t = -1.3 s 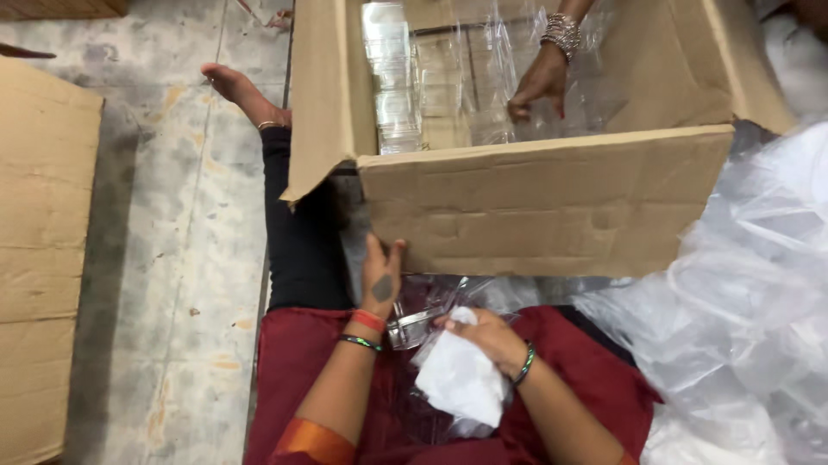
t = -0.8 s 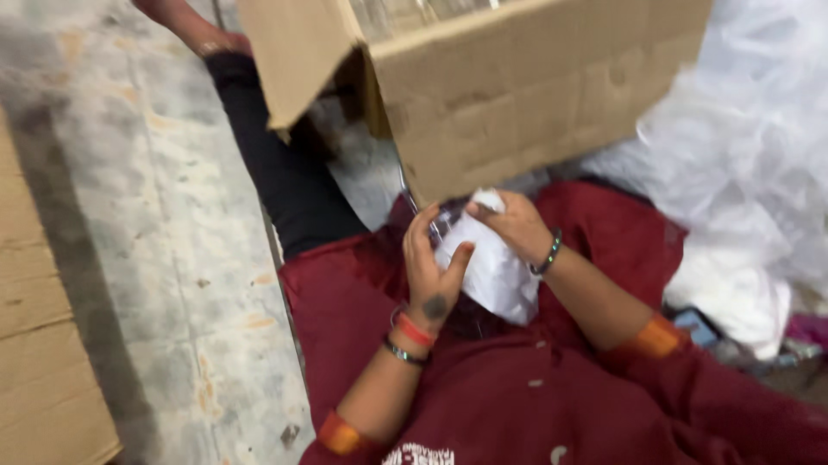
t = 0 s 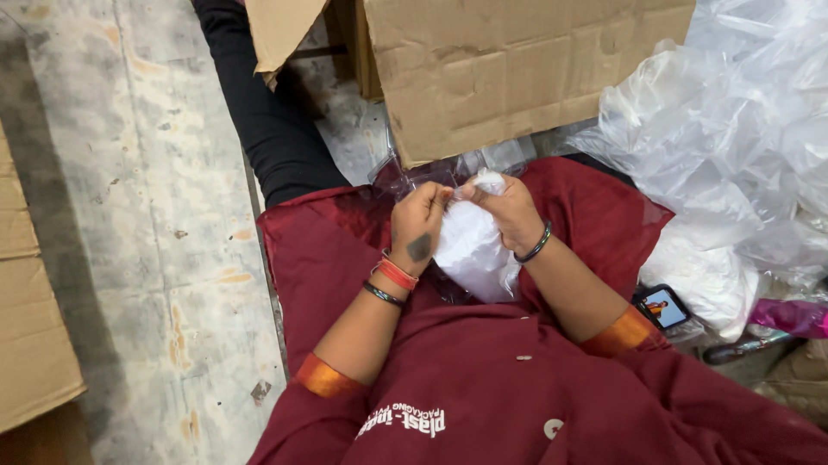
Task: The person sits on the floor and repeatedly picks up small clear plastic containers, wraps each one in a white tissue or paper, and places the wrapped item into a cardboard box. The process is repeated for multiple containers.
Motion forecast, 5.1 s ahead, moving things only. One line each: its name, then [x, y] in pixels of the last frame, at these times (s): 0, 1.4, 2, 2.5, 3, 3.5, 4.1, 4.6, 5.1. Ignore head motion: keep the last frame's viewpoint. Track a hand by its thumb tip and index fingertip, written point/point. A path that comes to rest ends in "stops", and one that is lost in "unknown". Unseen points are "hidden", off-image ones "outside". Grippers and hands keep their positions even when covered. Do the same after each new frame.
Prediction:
white cloth: [474, 248] [554, 249] [579, 264] [580, 257] [557, 229] [522, 234] [581, 228] [522, 225] [497, 256]
thin clear plastic bag: [468, 252] [466, 283] [490, 289] [478, 244] [476, 241] [436, 234] [599, 89] hidden hidden
thin clear plastic bag: hidden hidden hidden hidden hidden hidden hidden [501, 217] [484, 244]
clear plastic container: hidden [447, 243] [457, 238] [436, 162] stops
left hand: [447, 189]/[443, 195] [425, 272]/[422, 263] [446, 264]/[450, 237] [434, 249]/[441, 230] [428, 219]/[434, 206] [412, 209]/[418, 204] [417, 217]/[386, 188] [499, 200]/[477, 173] [454, 196]/[450, 196]
right hand: [466, 187]/[463, 184] [478, 262]/[465, 240] [512, 281]/[506, 262] [504, 278]/[506, 255] [493, 240]/[494, 197] [475, 220]/[469, 207] [626, 123]/[592, 137] [519, 175]/[508, 169] [483, 193]/[475, 191]

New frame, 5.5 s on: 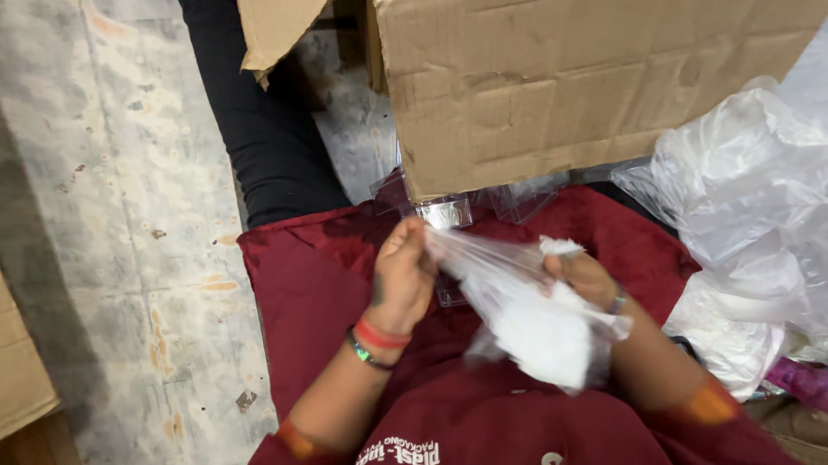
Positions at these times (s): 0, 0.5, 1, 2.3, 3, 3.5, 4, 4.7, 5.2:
white cloth: [543, 323] [539, 295] [549, 307] [737, 198] [608, 214] [562, 212] [519, 201] [515, 204] [538, 254]
large open cardboard box: [563, 78] [563, 78] [563, 78] [563, 78] [563, 78] [563, 78] outside outside [607, 8]
thin clear plastic bag: [511, 291] [483, 296] [499, 313] [710, 144] hidden hidden hidden hidden hidden
clear plastic container: [453, 284] [454, 265] hidden [439, 199] [439, 199] [439, 199] [439, 199] [430, 197] [404, 281]
left hand: [427, 227]/[441, 243] [422, 267]/[421, 262] [441, 267]/[441, 238] [414, 151]/[440, 102] [399, 119]/[426, 85] [412, 129]/[371, 87] [417, 141]/[412, 118] [412, 218]/[399, 178] [368, 274]/[342, 226]
right hand: [543, 266]/[521, 278] [495, 267]/[504, 251] [514, 293]/[513, 259] outside [498, 178]/[535, 148] [503, 151]/[518, 137] [500, 125]/[501, 125] [515, 121]/[512, 127] [588, 182]/[574, 189]

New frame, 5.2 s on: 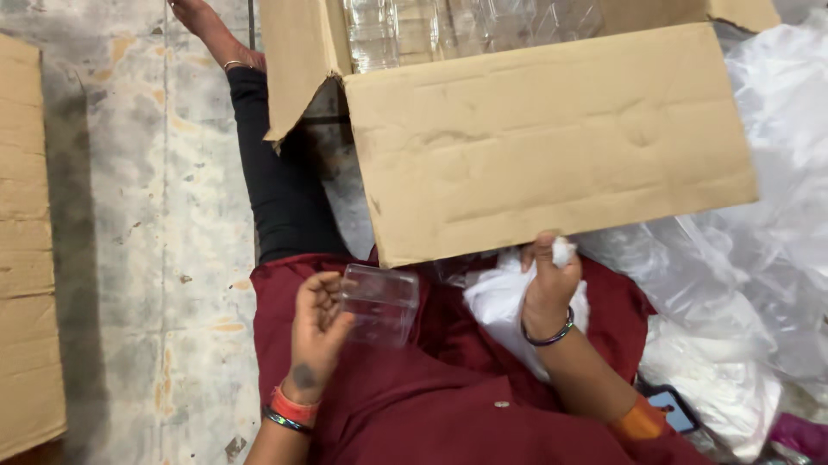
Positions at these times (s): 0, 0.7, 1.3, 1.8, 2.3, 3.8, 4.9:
white cloth: [511, 300] [546, 202] [577, 238] [512, 249] [524, 225] [499, 290] [515, 241]
large open cardboard box: [517, 103] [477, 28] stops
thin clear plastic bag: hidden hidden hidden hidden hidden [494, 263] [495, 229]
clear plastic container: [379, 306] [417, 192] [431, 194] [417, 204] [416, 206] [422, 195] [422, 195]
left hand: [355, 311]/[336, 270] [405, 191]/[373, 177] [435, 231]/[421, 165] [417, 197]/[381, 165] [406, 195]/[379, 172] [493, 253]/[480, 223] [428, 182]/[425, 175]
right hand: [546, 235]/[537, 242] [512, 141]/[507, 116] [473, 201]/[493, 186] [437, 192]/[449, 182] [454, 196]/[437, 158] [524, 205]/[508, 188] [509, 169]/[517, 153]

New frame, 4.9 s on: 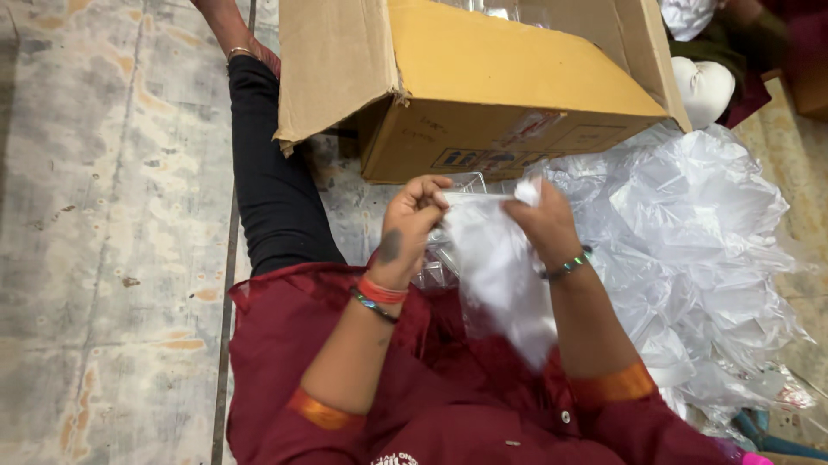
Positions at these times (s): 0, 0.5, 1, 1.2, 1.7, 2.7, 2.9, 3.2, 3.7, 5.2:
white cloth: [505, 271] [481, 276] [466, 310] [484, 339] [568, 300] [507, 351] [499, 354] [488, 358] [485, 348] [451, 294]
thin clear plastic bag: [492, 258] [468, 275] [457, 246] [423, 279] [590, 199] hidden hidden hidden hidden hidden
thin clear plastic bag: hidden hidden hidden hidden hidden [485, 335] [482, 347] [478, 350] [472, 347] [407, 244]
left hand: [435, 207]/[436, 200] [434, 199]/[426, 170] [417, 206]/[419, 191] [401, 211]/[408, 209] [432, 237]/[417, 213] [501, 314]/[480, 276] [473, 287]/[465, 284] [461, 281]/[455, 281] [448, 276]/[443, 279] [371, 208]/[374, 204]
right hand: [506, 206]/[512, 193] [513, 219]/[507, 193] [461, 215]/[451, 215] [468, 254]/[456, 258] [629, 227]/[605, 232] [530, 280]/[500, 272] [515, 289]/[492, 277] [490, 280]/[482, 276] [494, 281]/[482, 283] [417, 217]/[406, 216]

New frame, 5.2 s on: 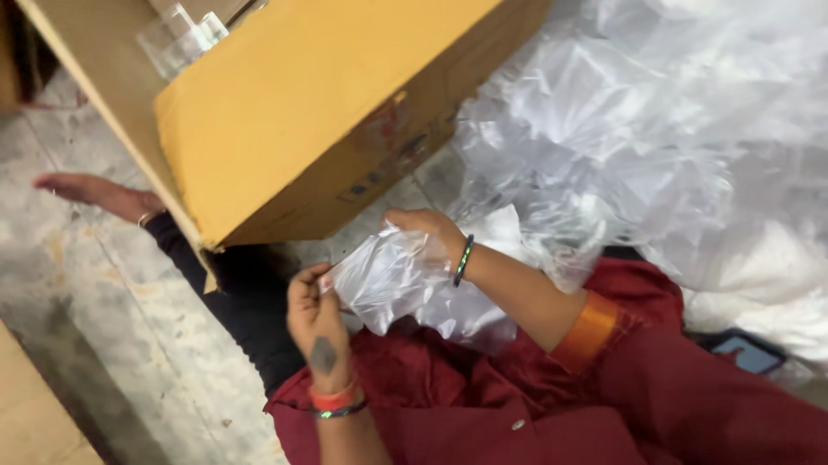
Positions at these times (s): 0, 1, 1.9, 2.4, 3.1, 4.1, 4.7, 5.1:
white cloth: [472, 278] [458, 314] [452, 349] [443, 302] [443, 322] [489, 297] [500, 288] [514, 266]
thin clear plastic bag: [388, 274] [539, 234] [564, 234] [591, 194] [475, 234] hidden hidden hidden
thin clear plastic bag: hidden hidden hidden hidden hidden [434, 294] [464, 281] [468, 249]
clear plastic container: hidden hidden [395, 307] [395, 307] [395, 307] [395, 307] [395, 307] [401, 334]
left hand: [326, 276]/[327, 269] [464, 228]/[461, 214] [510, 214]/[516, 225] [612, 1]/[594, 22] [473, 223]/[469, 167] [321, 276]/[287, 272] [349, 264]/[321, 256] [424, 323]/[408, 297]
right hand: [391, 229]/[384, 229] [396, 388]/[390, 381] [384, 432]/[379, 435] [370, 383]/[365, 381] [367, 383]/[355, 381] [413, 269]/[411, 258] [443, 252]/[427, 246] [473, 214]/[456, 204]

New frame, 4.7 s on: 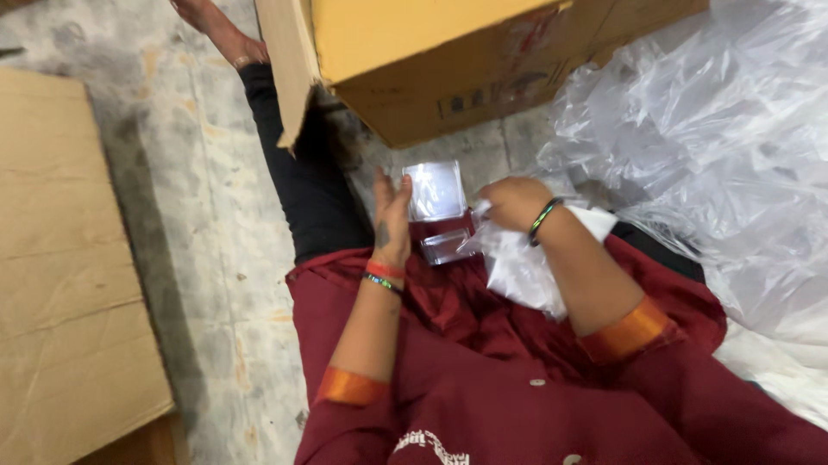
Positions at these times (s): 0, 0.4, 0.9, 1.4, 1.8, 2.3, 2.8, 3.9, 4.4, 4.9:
white cloth: [537, 265] [559, 251] [572, 238] [575, 240] [574, 224] [526, 213] [515, 249] [464, 219] [474, 225] [500, 244]
thin clear plastic bag: [505, 245] [521, 218] [530, 202] [536, 204] [546, 206] [533, 219] [515, 242] [429, 217] [447, 213] outside
clear plastic container: [446, 247] [456, 250] [423, 191] [443, 185] [443, 185] [443, 185] [443, 185] hidden hidden hidden
clear plastic container: hidden [494, 231] [494, 231] [487, 229] [485, 235] [425, 176] [425, 176] hidden hidden hidden
left hand: [407, 183]/[383, 167] [454, 265]/[450, 235] [442, 217]/[435, 195] [516, 249]/[489, 214] [465, 243]/[434, 199] [461, 211]/[425, 172] [464, 183]/[459, 187] [379, 181]/[371, 143] [395, 158]/[399, 155] outside
right hand: [498, 210]/[484, 199] [542, 186]/[529, 171] [569, 163]/[557, 150] [570, 162]/[562, 149] [570, 145]/[569, 131] [529, 146]/[523, 130] [498, 181]/[493, 169] [473, 170]/[459, 138] [467, 155]/[464, 139] [484, 121]/[476, 109]

